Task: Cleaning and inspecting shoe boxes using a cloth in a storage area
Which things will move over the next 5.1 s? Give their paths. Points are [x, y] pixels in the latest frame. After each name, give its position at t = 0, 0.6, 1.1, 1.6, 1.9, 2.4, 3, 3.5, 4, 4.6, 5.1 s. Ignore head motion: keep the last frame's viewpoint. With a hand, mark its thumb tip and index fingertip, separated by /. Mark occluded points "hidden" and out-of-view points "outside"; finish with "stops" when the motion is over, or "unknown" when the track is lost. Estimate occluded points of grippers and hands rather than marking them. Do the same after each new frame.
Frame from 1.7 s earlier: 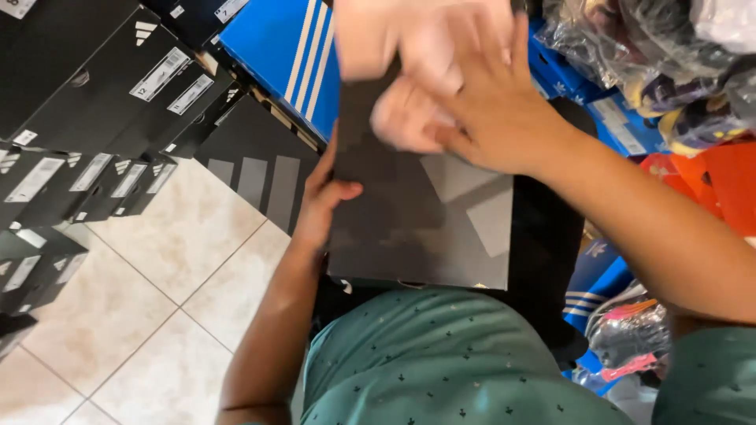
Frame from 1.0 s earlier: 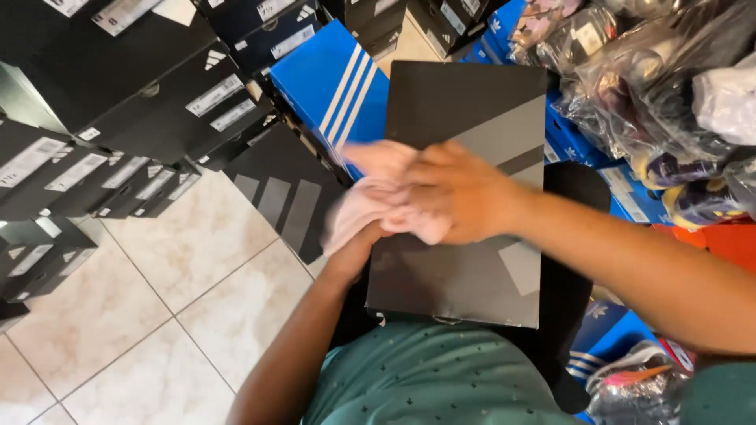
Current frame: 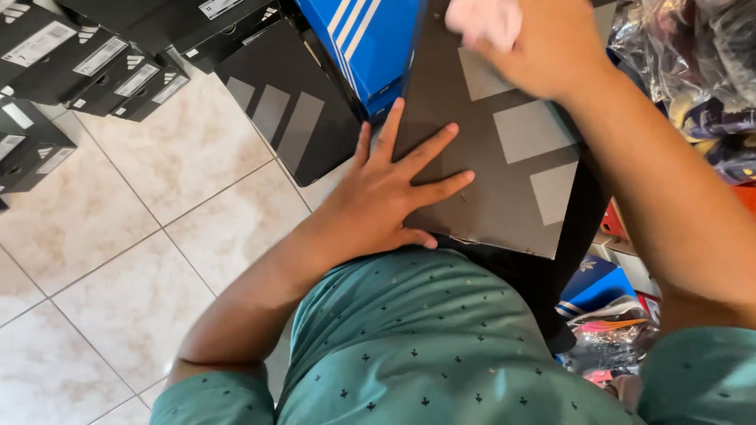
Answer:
pink cloth: [484, 21] [423, 64] outside [463, 43] [552, 48] outside [511, 117] [533, 203] [495, 218] [571, 221] [516, 229]
black shoe box with grey stripes: [502, 124] [505, 109] [493, 103] [482, 90] [470, 95] [470, 90] [450, 90] [443, 100] [453, 90] [511, 99] [495, 87]
left hand: [426, 253]/[466, 176] [419, 253]/[462, 199] [421, 246]/[457, 186] [430, 243]/[447, 176] [445, 219]/[446, 176] [449, 177]/[470, 109] [436, 175]/[452, 103] [456, 123]/[486, 59] [515, 18]/outside outside outside
right hand: [471, 43]/[474, 30] [434, 124]/[407, 85] outside [508, 95]/[490, 65] [528, 150]/[526, 134] [593, 23]/outside [484, 165]/[487, 140] [530, 209]/[530, 173] [484, 240]/[477, 218] [533, 226]/[565, 214] [486, 237]/[511, 218]

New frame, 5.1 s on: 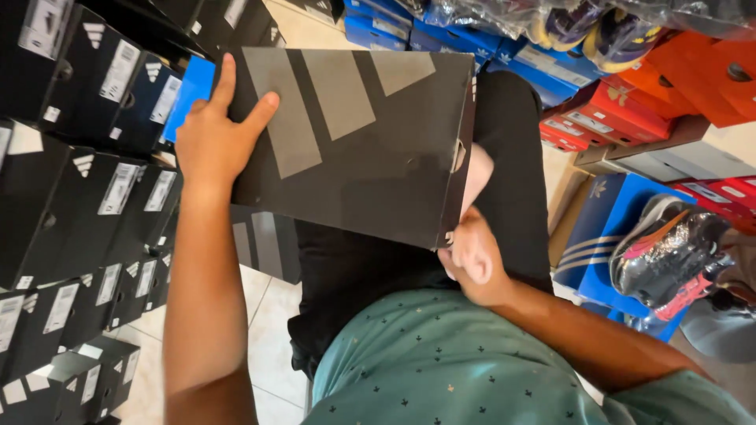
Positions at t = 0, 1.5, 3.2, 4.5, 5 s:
pink cloth: [475, 218] [499, 133] [400, 104] [443, 125] [416, 215]
black shoe box with grey stripes: [352, 142] [351, 139] [312, 172] [319, 182] [291, 169]
left hand: [279, 103]/[230, 63] [305, 133]/[261, 104] [262, 190]/[231, 203] [398, 181]/[382, 115] [322, 101]/[291, 81]
right hand: [457, 242]/[464, 213] [488, 123]/[486, 124] [382, 129]/[392, 101] [454, 130]/[447, 108] [397, 238]/[399, 246]

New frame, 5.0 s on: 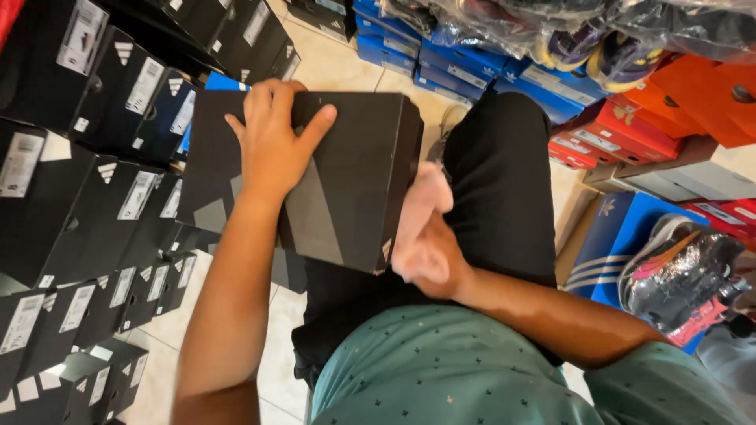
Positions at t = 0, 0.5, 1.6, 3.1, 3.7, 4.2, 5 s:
pink cloth: [422, 224] [426, 262] [455, 253] outside [264, 139] [259, 212] [304, 250]
black shoe box with grey stripes: [301, 177] [293, 175] [334, 164] outside hidden hidden hidden
black shoe box with grey stripes: [287, 269] [287, 269] [287, 269] [287, 269] [287, 269] [247, 265] [244, 257]
left hand: [334, 112]/[305, 91] [335, 112]/[303, 95] [274, 267]/[256, 235] outside [262, 166]/[253, 160] [269, 275]/[271, 287] [265, 276]/[256, 283]
right hand: [402, 247]/[404, 255] [409, 296]/[416, 293] [456, 192]/[434, 189] outside [256, 141]/[261, 99] [258, 205]/[225, 189] [294, 238]/[281, 210]

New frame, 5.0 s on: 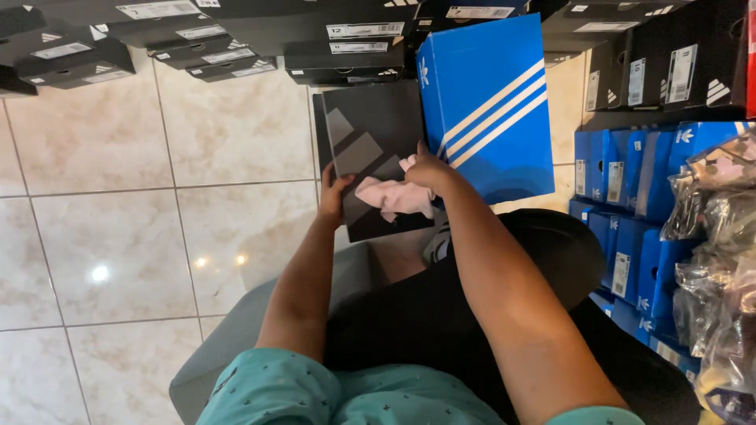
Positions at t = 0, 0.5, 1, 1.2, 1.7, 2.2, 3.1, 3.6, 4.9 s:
pink cloth: [396, 195] [382, 218] outside outside [532, 404] [590, 263] [702, 272] [684, 279] outside
black shoe box with grey stripes: [376, 159] [312, 178] [425, 188] [516, 267] [537, 313] [558, 355] [542, 348] [551, 377] [504, 296]
left hand: [353, 174]/[334, 158] [272, 202]/[269, 185] [277, 179]/[303, 165] [393, 257]/[401, 227] [465, 330]/[489, 258] [480, 358]/[514, 280] [476, 363]/[500, 290] [476, 386]/[518, 312] [423, 318]/[448, 266]
right hand: [405, 182]/[424, 145] [402, 199]/[385, 172] [540, 416]/[547, 292] outside/[649, 374] outside/[541, 393] [589, 282]/[664, 239] [631, 307]/[653, 265] [690, 238]/[681, 217] [689, 307]/[698, 278]

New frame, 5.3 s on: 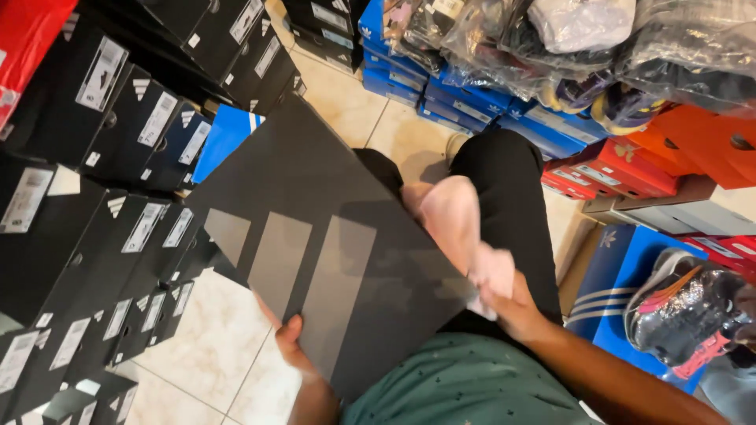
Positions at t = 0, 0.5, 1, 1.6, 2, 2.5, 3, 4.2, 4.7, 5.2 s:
pink cloth: [463, 236] [471, 159] [437, 173] [455, 176] [390, 325] [424, 315] [340, 270] [272, 116] [218, 203] [543, 128]
black shoe box with grey stripes: [331, 248] [332, 229] [331, 262] [350, 258] [341, 254] [340, 264] [300, 287] [252, 250] [240, 272] [361, 275]
left hand: [298, 326]/[286, 288] [328, 318]/[240, 306] [361, 228]/[333, 177] [319, 201]/[276, 175] [292, 185]/[257, 162] [295, 196]/[269, 164] [191, 412]/[231, 317] [91, 353]/[85, 315] [77, 404]/[104, 363] outside/[352, 402]
right hand: [487, 291]/[477, 279] [470, 192]/[477, 149] [448, 236]/[442, 227] [429, 226]/[435, 205] [406, 371]/[377, 373] [427, 302]/[398, 273] [320, 166]/[320, 115] [277, 104]/[237, 85] [213, 249]/[213, 258] [544, 167]/[499, 127]

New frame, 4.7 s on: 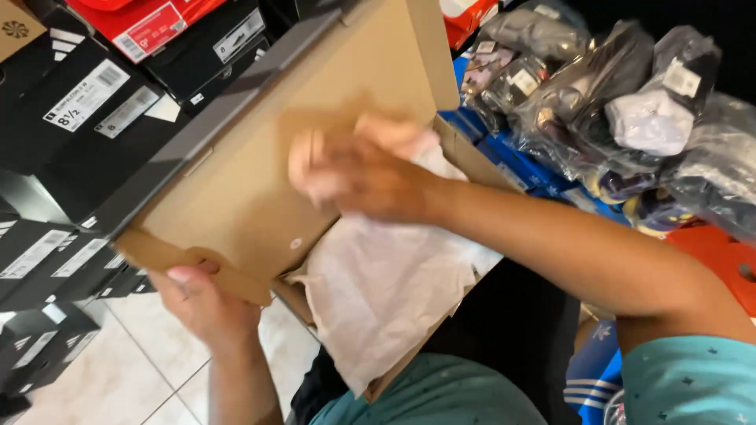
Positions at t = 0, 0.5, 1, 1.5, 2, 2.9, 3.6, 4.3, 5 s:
pink cloth: [354, 151] [619, 196] [553, 243] [529, 283] [494, 136] [361, 127] [323, 213] [312, 207] [308, 207]
black shoe box with grey stripes: [331, 218] [438, 258] [397, 237] [392, 178] outside hidden hidden hidden hidden
left hand: [173, 271]/[191, 249] [372, 420]/[392, 365] [293, 275]/[266, 265] [275, 189]/[275, 153] [342, 149]/[346, 137] [349, 202]/[350, 200] [286, 293]/[294, 317] [265, 303]/[289, 287] [268, 302]/[287, 289]
right hand: [333, 187]/[329, 194] [610, 228]/[579, 183] [520, 190]/[498, 164] [512, 225]/[498, 236] [522, 24]/[493, 36] [346, 70]/[345, 72] [290, 215]/[286, 196] [284, 210]/[277, 202] [278, 208]/[271, 202]

